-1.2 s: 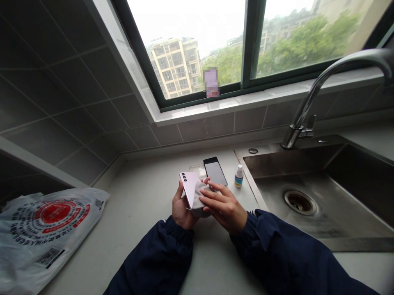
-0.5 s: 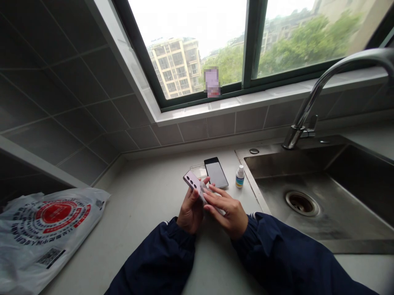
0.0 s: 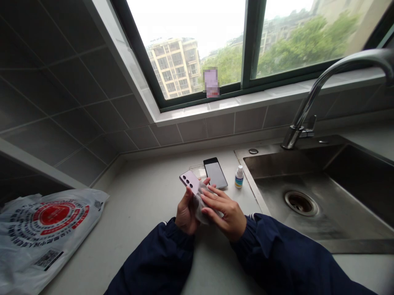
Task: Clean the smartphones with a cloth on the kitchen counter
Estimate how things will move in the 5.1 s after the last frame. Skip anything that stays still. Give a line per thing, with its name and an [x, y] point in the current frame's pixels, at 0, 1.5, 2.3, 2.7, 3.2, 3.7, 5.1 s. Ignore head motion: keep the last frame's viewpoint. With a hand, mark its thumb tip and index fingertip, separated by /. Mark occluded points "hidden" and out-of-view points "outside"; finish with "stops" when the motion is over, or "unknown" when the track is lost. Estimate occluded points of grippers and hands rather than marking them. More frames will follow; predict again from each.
lilac smartphone: [195, 192] [194, 197] [188, 196] [186, 195] [189, 196] [191, 198] [194, 197]
grey cleaning cloth: [203, 205] [198, 206] [197, 209] [195, 209] [197, 210] [198, 212] [201, 209]
left hand: [189, 186]/[203, 180] [184, 186]/[202, 180] [178, 185]/[196, 179] [174, 184]/[192, 179] [178, 185]/[195, 181] [180, 186]/[198, 182] [183, 184]/[202, 184]
right hand: [205, 209]/[200, 196] [205, 213]/[201, 191] [206, 212]/[198, 199] [206, 212]/[198, 200] [204, 211]/[199, 201] [202, 216]/[199, 199] [201, 220]/[198, 203]

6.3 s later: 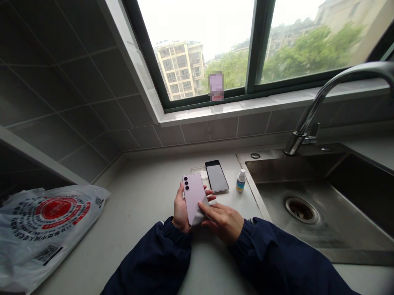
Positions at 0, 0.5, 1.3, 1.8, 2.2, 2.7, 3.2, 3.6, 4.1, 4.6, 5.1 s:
lilac smartphone: [195, 198] [194, 198] [194, 198] [197, 200] [197, 198] [191, 196] [194, 197] [188, 194] [179, 179] [193, 171] [199, 172]
left hand: [186, 183]/[206, 187] [184, 184]/[204, 184] [184, 185]/[207, 186] [185, 184]/[207, 186] [185, 184]/[207, 187] [180, 184]/[201, 184] [183, 184]/[205, 185] [175, 182]/[196, 180] [173, 167]/[183, 174] [203, 166]/[192, 167] [207, 167]/[194, 167]
right hand: [202, 221]/[198, 200] [203, 219]/[200, 206] [202, 220]/[199, 197] [201, 223]/[197, 200] [199, 225]/[198, 200] [211, 213]/[198, 204] [202, 221]/[197, 202] [211, 211]/[201, 204] [209, 214]/[201, 207] [208, 219]/[198, 214] [208, 217]/[199, 212]

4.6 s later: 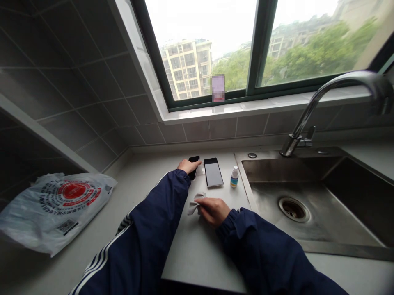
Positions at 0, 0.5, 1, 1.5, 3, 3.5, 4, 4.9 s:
black smartphone: [213, 172] [213, 172] [213, 172] [213, 172] [213, 172] [213, 172] [208, 175] [196, 179]
grey cleaning cloth: [195, 204] [198, 201] [202, 193] [207, 193] [206, 185] [208, 187] [207, 191] [202, 199]
left hand: [201, 163]/[191, 163] [205, 164]/[194, 164] [200, 160]/[194, 162] [202, 185]/[203, 182] [200, 181]/[203, 181] [197, 179]/[199, 179] [200, 181]/[202, 182] [186, 176]/[197, 171]
right hand: [201, 208]/[193, 203] [201, 206]/[194, 201] [207, 196]/[203, 194] [209, 192]/[207, 190] [210, 183]/[208, 181] [211, 180]/[210, 179] [208, 180]/[206, 179] [201, 189]/[199, 188]

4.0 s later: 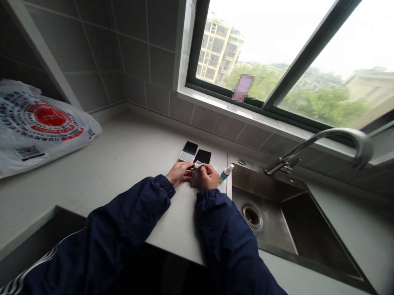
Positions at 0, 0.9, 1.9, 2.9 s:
black smartphone: [201, 162] [189, 161] [191, 184] [180, 169]
grey cleaning cloth: [196, 175] [192, 179] [198, 161] [187, 176]
left hand: [195, 164]/[196, 166] [184, 154]/[196, 153] [194, 167]/[202, 164] [166, 150]/[188, 155]
right hand: [202, 165]/[199, 165] [195, 171]/[192, 169] [196, 170]/[202, 156] [170, 190]/[168, 178]

